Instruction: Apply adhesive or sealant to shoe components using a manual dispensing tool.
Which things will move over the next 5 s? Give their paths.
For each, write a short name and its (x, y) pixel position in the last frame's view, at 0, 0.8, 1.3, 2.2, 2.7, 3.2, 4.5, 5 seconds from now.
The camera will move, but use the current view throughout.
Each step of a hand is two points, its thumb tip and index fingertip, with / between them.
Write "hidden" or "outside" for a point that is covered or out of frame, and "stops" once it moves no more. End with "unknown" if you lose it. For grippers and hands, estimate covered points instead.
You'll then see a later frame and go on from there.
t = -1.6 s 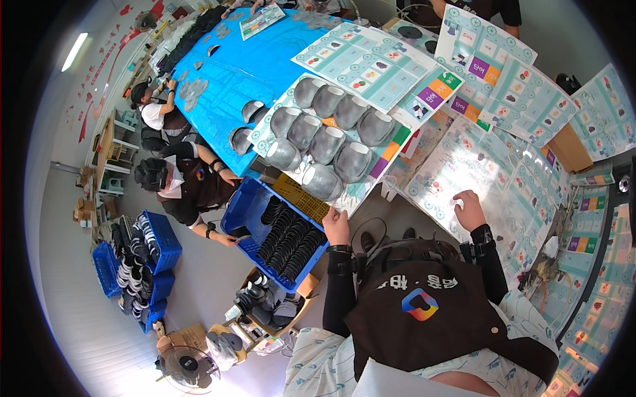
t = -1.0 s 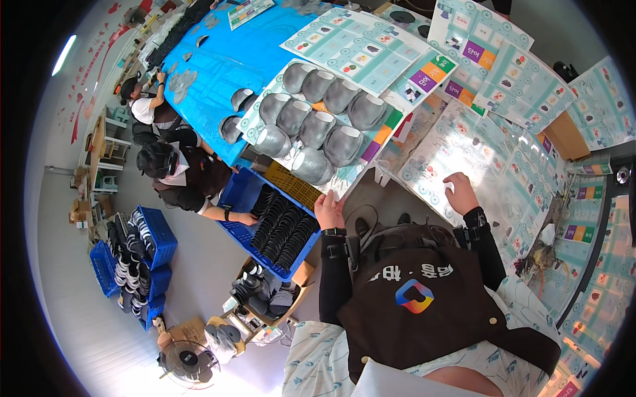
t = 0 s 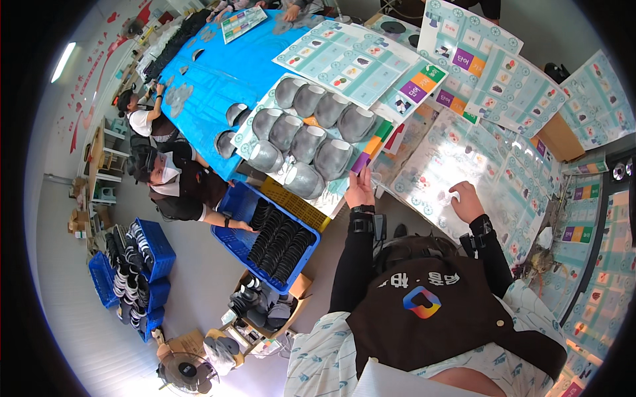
printed board loaded with grey toe caps: (313, 139) (310, 143) (310, 144) (272, 143) (216, 120) (208, 82) (247, 79) (240, 75)
left hand: (349, 170)/(356, 165) (337, 176)/(344, 173) (338, 181)/(341, 176) (293, 196)/(288, 188) (240, 153)/(237, 149) (226, 101)/(226, 99) (254, 94)/(259, 92) (248, 81)/(256, 85)
right hand: (455, 197)/(452, 190) (457, 192)/(453, 186) (464, 194)/(460, 187) (456, 189)/(452, 183) (423, 186)/(419, 180) (425, 195)/(423, 190) (418, 208)/(421, 208) (414, 199)/(414, 196)

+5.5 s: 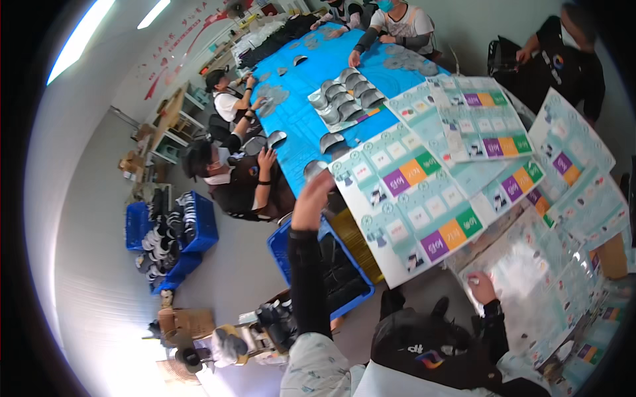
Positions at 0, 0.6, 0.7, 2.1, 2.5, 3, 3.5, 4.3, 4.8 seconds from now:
left hand: (324, 185)/(326, 175) (375, 276)/(376, 274) (377, 274)/(379, 272) (372, 271)/(366, 262) (371, 279)/(366, 270) (371, 286)/(374, 280) (331, 293)/(305, 269) (243, 345)/(229, 317) outside
right hand: (469, 280)/(468, 275) (475, 281)/(475, 276) (476, 282)/(476, 277) (477, 292)/(477, 287) (472, 290)/(472, 285) (471, 289)/(470, 285) (467, 290)/(466, 286) (455, 289)/(455, 285) (462, 296)/(462, 291)

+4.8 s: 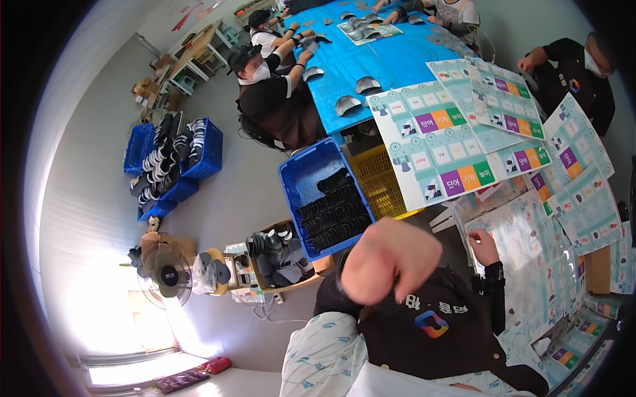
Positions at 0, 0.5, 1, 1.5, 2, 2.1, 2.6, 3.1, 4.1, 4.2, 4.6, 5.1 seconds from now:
left hand: (364, 238)/(394, 286) (381, 243)/(373, 244) (388, 238)/(382, 233) (396, 242)/(390, 237) (401, 246)/(395, 240) (401, 246)/(395, 241) (404, 245)/(398, 239) (402, 243)/(396, 238) (405, 264)/(407, 267) (392, 262)/(396, 266) (356, 252)/(362, 258) (328, 230)/(338, 229)
right hand: (472, 237)/(472, 234) (474, 234)/(473, 230) (465, 231)/(465, 227) (471, 241)/(472, 237) (471, 243)/(471, 238) (470, 242)/(471, 238) (469, 239)/(470, 235) (468, 236)/(469, 232) (461, 238)/(461, 234) (458, 238)/(458, 234) (447, 245)/(447, 241) (443, 251)/(444, 248)

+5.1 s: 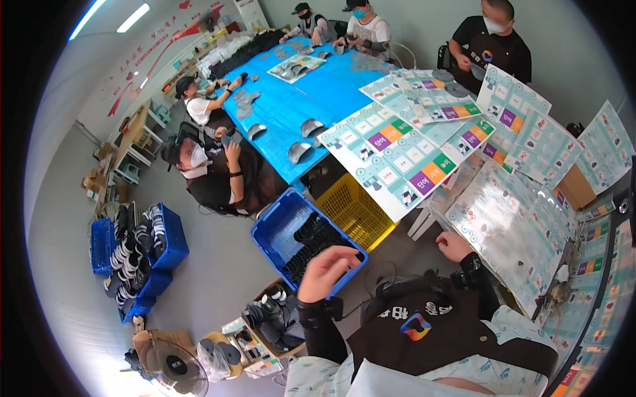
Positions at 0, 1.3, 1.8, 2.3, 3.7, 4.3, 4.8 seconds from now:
left hand: (344, 257)/(352, 252) (366, 222)/(360, 214) (380, 211)/(374, 205) (385, 212)/(384, 209) (553, 243)/(549, 253) (539, 240)/(540, 247) (366, 256)/(363, 256)
right hand: (441, 242)/(441, 239) (503, 248)/(501, 246) (506, 236)/(504, 234) (508, 219)/(506, 217) (589, 234)/(585, 247) (562, 233)/(561, 229) (497, 200)/(492, 204)

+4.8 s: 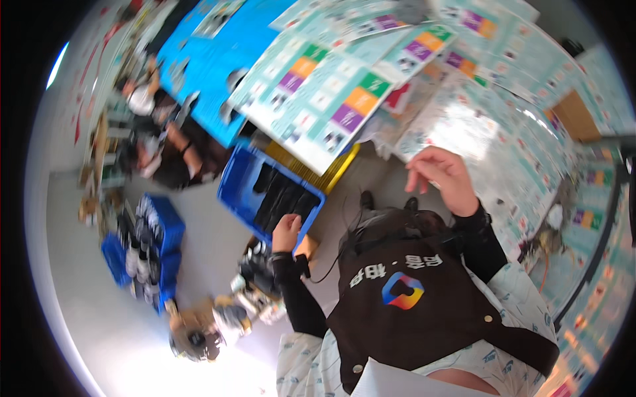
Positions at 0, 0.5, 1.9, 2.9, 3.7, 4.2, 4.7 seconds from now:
yellow chair: hidden (355, 312) (311, 349) hidden hidden hidden hidden
stack of black shoe pieces: hidden (246, 268) (246, 268) (254, 262) (231, 265) (261, 246) (382, 186)
left hand: (299, 218)/(298, 217) (344, 308)/(348, 308) (258, 287)/(251, 296) (248, 268)/(245, 266) (227, 286)/(216, 284) (264, 269)/(251, 257) (372, 199)/(355, 176)
right hand: (419, 162)/(410, 166) (340, 197)/(340, 203) (258, 263)/(261, 259) (260, 258)/(263, 252) (249, 251)/(244, 245) (281, 237)/(278, 222) (408, 185)/(406, 180)

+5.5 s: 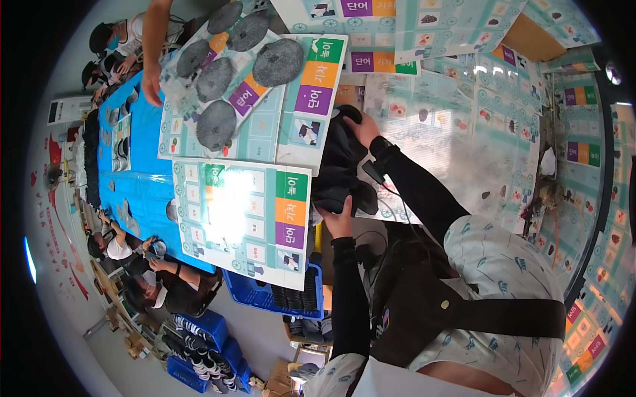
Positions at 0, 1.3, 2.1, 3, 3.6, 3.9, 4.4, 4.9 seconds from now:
stack of black shoe pieces: (343, 164) (326, 157) stops
black toe cap with white patch: hidden (373, 222) (423, 202) (470, 182) (472, 191) (450, 179) stops
adhesive spray gun: (529, 213) (529, 213) (526, 212) (533, 215) (535, 215) (512, 207) (496, 191) (491, 204)
left hand: (349, 196)/(318, 196) (373, 223)/(372, 218) (420, 203)/(413, 196) (465, 187)/(461, 179) (466, 197)/(465, 187) (448, 181)/(439, 172) (437, 175)/(434, 167) (442, 176)/(438, 169)
right hand: (340, 119)/(345, 117) (393, 244)/(400, 234) (514, 218)/(526, 208) (522, 222)/(523, 215) (524, 224)/(522, 214) (503, 214)/(502, 205) (490, 198)/(488, 191) (491, 207)/(487, 204)

